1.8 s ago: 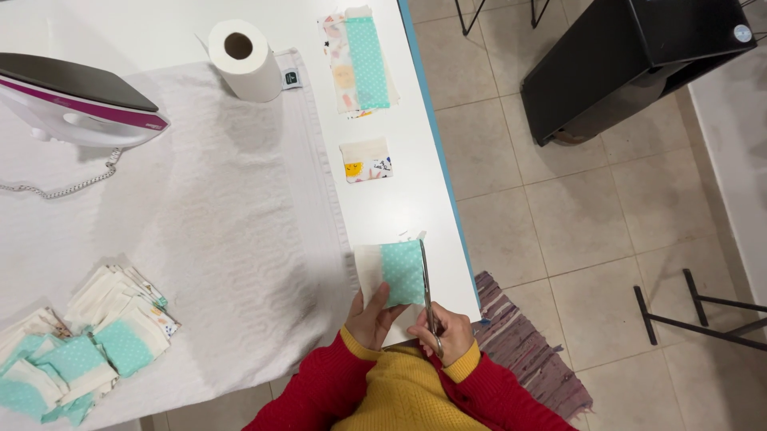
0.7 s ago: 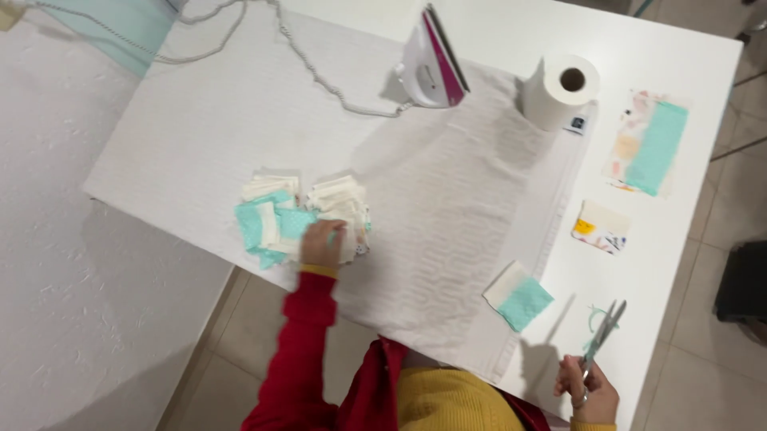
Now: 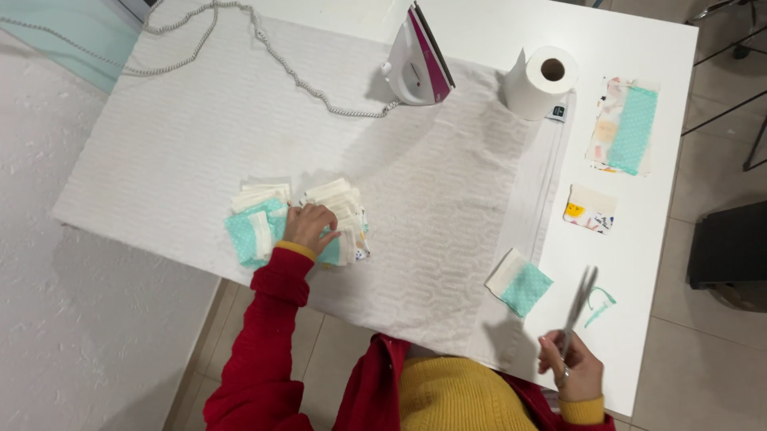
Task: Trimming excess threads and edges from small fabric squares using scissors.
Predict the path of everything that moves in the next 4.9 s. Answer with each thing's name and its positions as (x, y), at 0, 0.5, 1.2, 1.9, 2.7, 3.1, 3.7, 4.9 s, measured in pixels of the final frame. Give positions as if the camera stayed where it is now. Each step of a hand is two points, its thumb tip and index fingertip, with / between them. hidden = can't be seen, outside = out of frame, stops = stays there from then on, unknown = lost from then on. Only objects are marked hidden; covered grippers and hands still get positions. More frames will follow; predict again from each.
metal scissors: (572, 323) (547, 286) (542, 338) (608, 321) (590, 322) (601, 321) (608, 313) (608, 347)
teal dotted and cream fabric square: (334, 247) (493, 282) (544, 315) (551, 307) (570, 337) (558, 351) (581, 310) (550, 353)
left hand: (337, 234)/(329, 230) (448, 272)/(436, 270) (468, 287)/(500, 315) (510, 311)/(522, 294) (537, 348)/(535, 335) (523, 327)/(524, 330) (543, 333)/(561, 319) (533, 343)/(531, 339)
right hand: (543, 339)/(542, 340) (498, 304)/(521, 294) (546, 315)/(554, 317) (545, 330)/(574, 330) (547, 347)/(574, 341) (550, 353)/(568, 336) (551, 327)/(571, 331) (561, 376)/(587, 368)

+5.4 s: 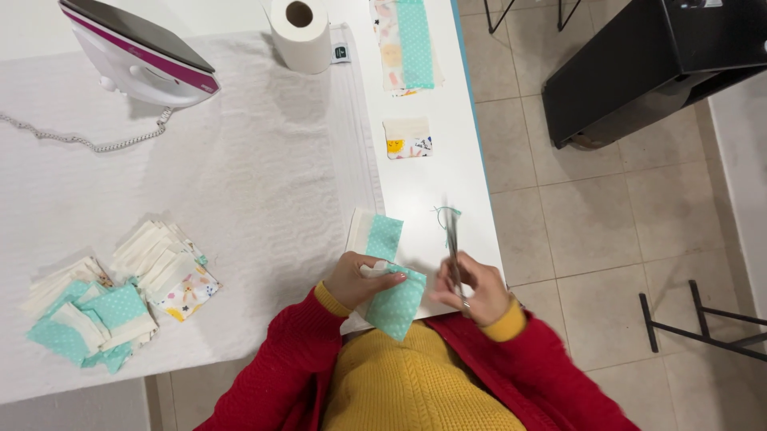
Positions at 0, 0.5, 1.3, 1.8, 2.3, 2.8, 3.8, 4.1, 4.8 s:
metal scissors: (455, 261) (464, 307) (472, 297) (471, 299) (465, 295) (465, 294) (471, 273) (462, 249) (447, 304)
teal dotted and cream fabric square: (393, 297) (407, 299) (416, 297) (417, 299) (419, 301) (421, 300) (418, 287) (410, 269) (389, 250)
left hand: (401, 279)/(403, 281) (422, 278)/(420, 281) (429, 276)/(431, 272) (427, 274)/(427, 275) (429, 277)/(433, 274) (427, 274)/(429, 275) (417, 260)/(421, 266) (396, 255)/(404, 254) (376, 243)/(386, 230)
right hand: (431, 302)/(446, 285) (478, 358)/(475, 319) (485, 339)/(488, 311) (486, 344)/(489, 313) (477, 337)/(482, 309) (475, 336)/(483, 309) (460, 309)/(468, 297) (434, 278)/(441, 266) (436, 346)/(443, 322)

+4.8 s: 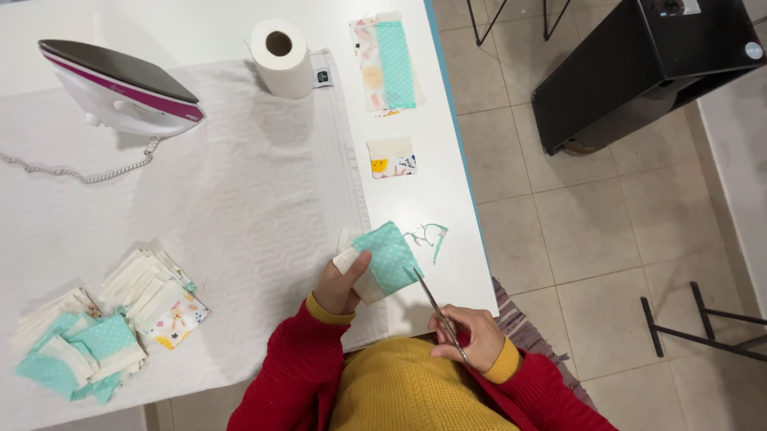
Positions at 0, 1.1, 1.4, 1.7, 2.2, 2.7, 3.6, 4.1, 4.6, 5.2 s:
metal scissors: (439, 314) (445, 302) (444, 297) (445, 299) (446, 291) (467, 294) (448, 292) (428, 274) (407, 274) (412, 243)
teal dotted and cream fabric square: (380, 262) (401, 267) (404, 268) (407, 271) (414, 278) (314, 264) (364, 265) (315, 231) stops
sun and rainbow print fabric square: (173, 315) (173, 315) (173, 315) (173, 315) (173, 315) (173, 315) (173, 315) (140, 317) (167, 289) (328, 277)
left hand: (366, 255)/(376, 242) (387, 258)/(396, 249) (392, 260)/(397, 253) (395, 261)/(402, 255) (404, 268)/(413, 267) (317, 256)/(318, 252) (359, 260)/(342, 250) (213, 262)/(205, 257) (201, 269)/(182, 266) (320, 262)/(317, 244)
right hand: (429, 357)/(436, 332) (432, 342)/(445, 329) (430, 330)/(444, 322) (432, 333)/(445, 328) (433, 323)/(446, 322) (450, 307)/(454, 312) (436, 310)/(442, 311) (416, 292)/(422, 292) (393, 294)/(399, 290) (379, 281)/(398, 268)

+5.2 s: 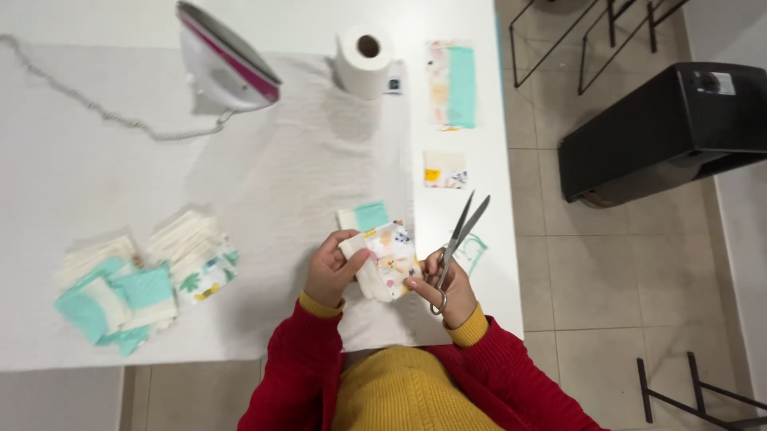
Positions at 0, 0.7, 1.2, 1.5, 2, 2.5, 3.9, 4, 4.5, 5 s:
metal scissors: (451, 251) (470, 293) (456, 301) (458, 292) (460, 299) (467, 293) (467, 290) (467, 289) (492, 246) (487, 298)
sun and rainbow print fabric square: (381, 260) (429, 232) (440, 244) (444, 236) (453, 239) (464, 246) (464, 254) (466, 251) (478, 273) (447, 253)
left hand: (362, 251)/(360, 234) (403, 250)/(412, 233) (410, 257)/(414, 244) (415, 256)/(417, 238) (423, 256)/(426, 239) (431, 264)/(436, 250) (436, 270)/(442, 260) (436, 269)/(442, 255) (409, 286)/(443, 268) (423, 252)/(432, 239)
right hand: (412, 281)/(432, 273) (462, 291)/(469, 285) (432, 334)/(448, 314) (435, 331)/(450, 317) (438, 328)/(456, 328) (442, 324)/(459, 317) (441, 314)/(456, 317) (443, 314)/(456, 316) (476, 278)/(476, 267) (469, 323)/(472, 304)

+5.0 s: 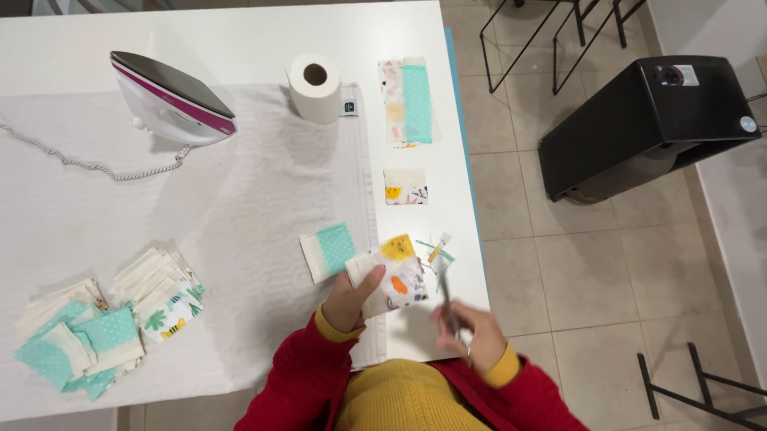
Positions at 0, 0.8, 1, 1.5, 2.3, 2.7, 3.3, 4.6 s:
metal scissors: (449, 311) (437, 325) (437, 324) (438, 323) (443, 320) (444, 313) (444, 312) (454, 290)
sun and rainbow print fabric square: (387, 274) (393, 272) (393, 273) (400, 274) (411, 283) (418, 291) (417, 298) (322, 251)
bee and leaf print fabric square: (168, 312) (168, 312) (168, 312) (168, 312) (168, 312) (168, 312) (168, 312) (132, 294)
left hand: (379, 272)/(390, 257) (383, 268)/(396, 259) (383, 269)/(396, 260) (388, 271)/(400, 261) (399, 281)/(412, 278) (407, 288)/(419, 290) (410, 295)/(421, 297) (167, 275)/(153, 262)
right hand: (433, 339)/(437, 318) (421, 365)/(431, 345) (421, 364)/(433, 350) (424, 364)/(439, 357) (426, 355)/(439, 349) (424, 345)/(440, 341) (427, 344)/(438, 342) (440, 313)/(443, 315)

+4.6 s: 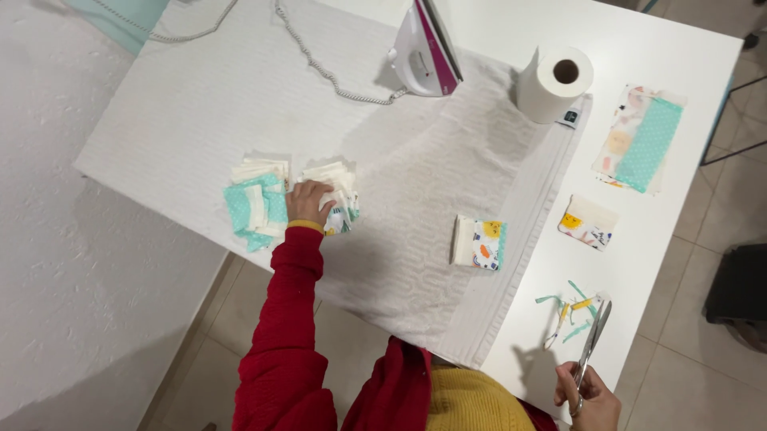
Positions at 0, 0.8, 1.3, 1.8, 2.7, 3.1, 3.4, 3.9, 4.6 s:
metal scissors: (587, 354) (592, 333) (626, 337) (572, 383) (569, 388) (567, 389) (573, 388) (572, 389) (581, 381)
bee and leaf print fabric square: (334, 213) (499, 273) (583, 325) (611, 325) (613, 324) (615, 327) (618, 335) (620, 342) (618, 352)
left hand: (334, 202)/(330, 187) (445, 261)/(436, 238) (526, 310)/(539, 311) (543, 307)/(552, 305) (546, 306)/(554, 308) (549, 309)/(557, 311) (554, 317)/(561, 320) (557, 326)/(563, 330) (560, 337)/(564, 344)
right hand: (559, 368)/(559, 372) (550, 348)/(559, 342) (564, 347)/(587, 345) (544, 428)/(551, 411) (533, 423)/(551, 411) (536, 420)/(554, 425) (539, 421)/(556, 419) (540, 416)/(556, 422) (546, 400)/(561, 406)

